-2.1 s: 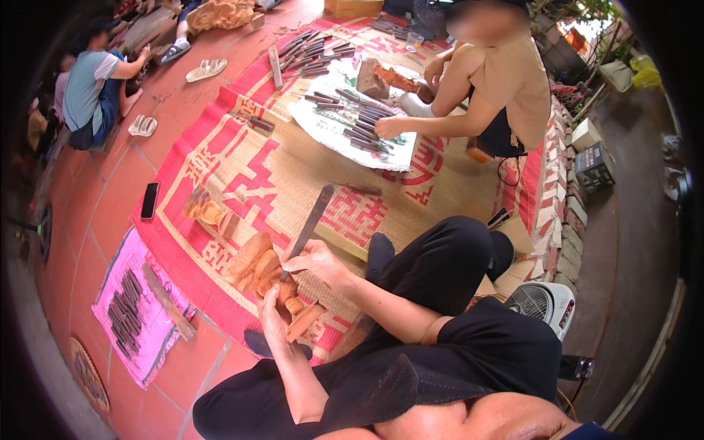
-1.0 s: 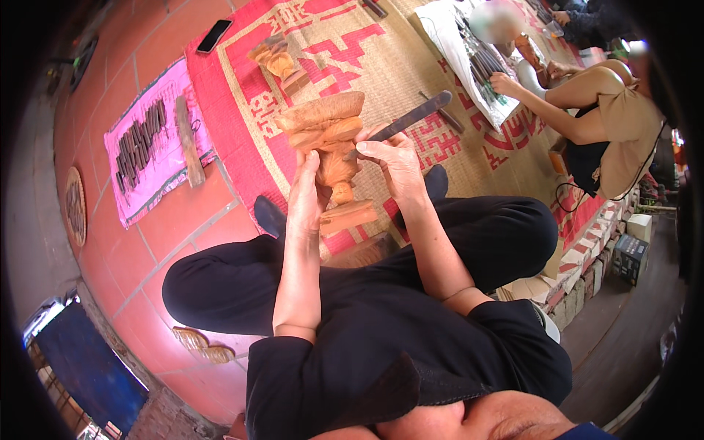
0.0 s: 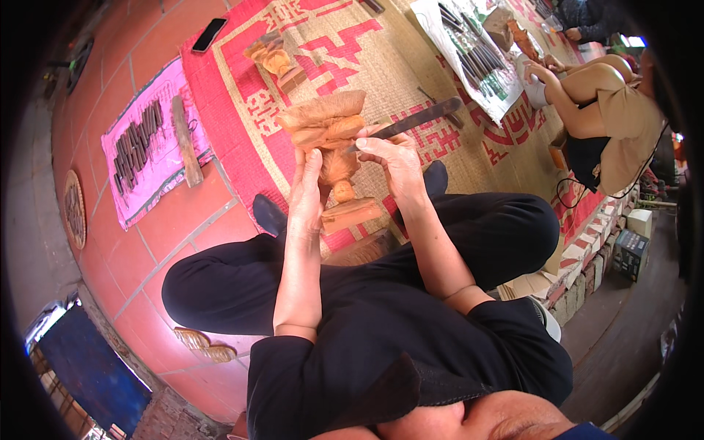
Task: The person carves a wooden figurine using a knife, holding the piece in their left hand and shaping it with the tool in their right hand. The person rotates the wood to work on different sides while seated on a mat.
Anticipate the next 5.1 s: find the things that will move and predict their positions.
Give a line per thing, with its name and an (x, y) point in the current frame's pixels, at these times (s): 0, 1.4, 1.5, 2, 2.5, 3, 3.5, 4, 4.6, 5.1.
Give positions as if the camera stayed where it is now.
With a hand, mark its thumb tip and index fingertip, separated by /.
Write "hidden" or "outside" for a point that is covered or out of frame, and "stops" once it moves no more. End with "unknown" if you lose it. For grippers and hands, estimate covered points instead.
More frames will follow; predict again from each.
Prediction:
left hand: (313, 149)/(310, 132) (311, 148)/(316, 138) (307, 148)/(318, 141) (312, 151)/(302, 142) (312, 150)/(299, 142) (317, 151)/(302, 140) (313, 150)/(301, 137) (316, 150)/(300, 136) (316, 150)/(299, 138) (318, 152)/(299, 142)

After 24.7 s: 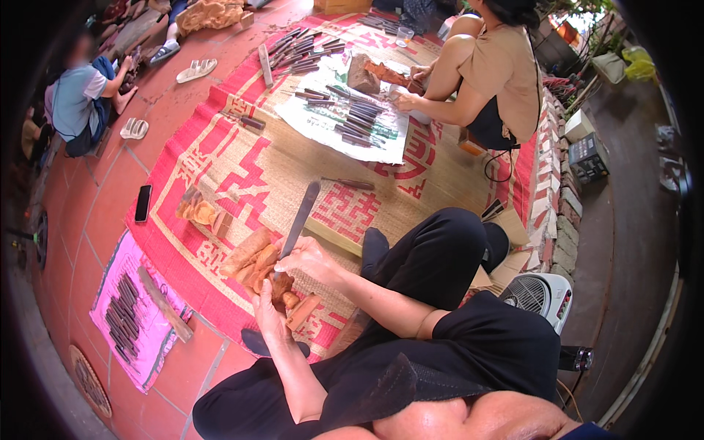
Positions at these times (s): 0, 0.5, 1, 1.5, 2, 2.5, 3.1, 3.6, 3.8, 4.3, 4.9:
left hand: (267, 281)/(250, 270) (264, 281)/(254, 272) (263, 281)/(253, 272) (267, 282)/(250, 272) (264, 283)/(252, 271) (266, 283)/(255, 270) (265, 282)/(262, 271) stops

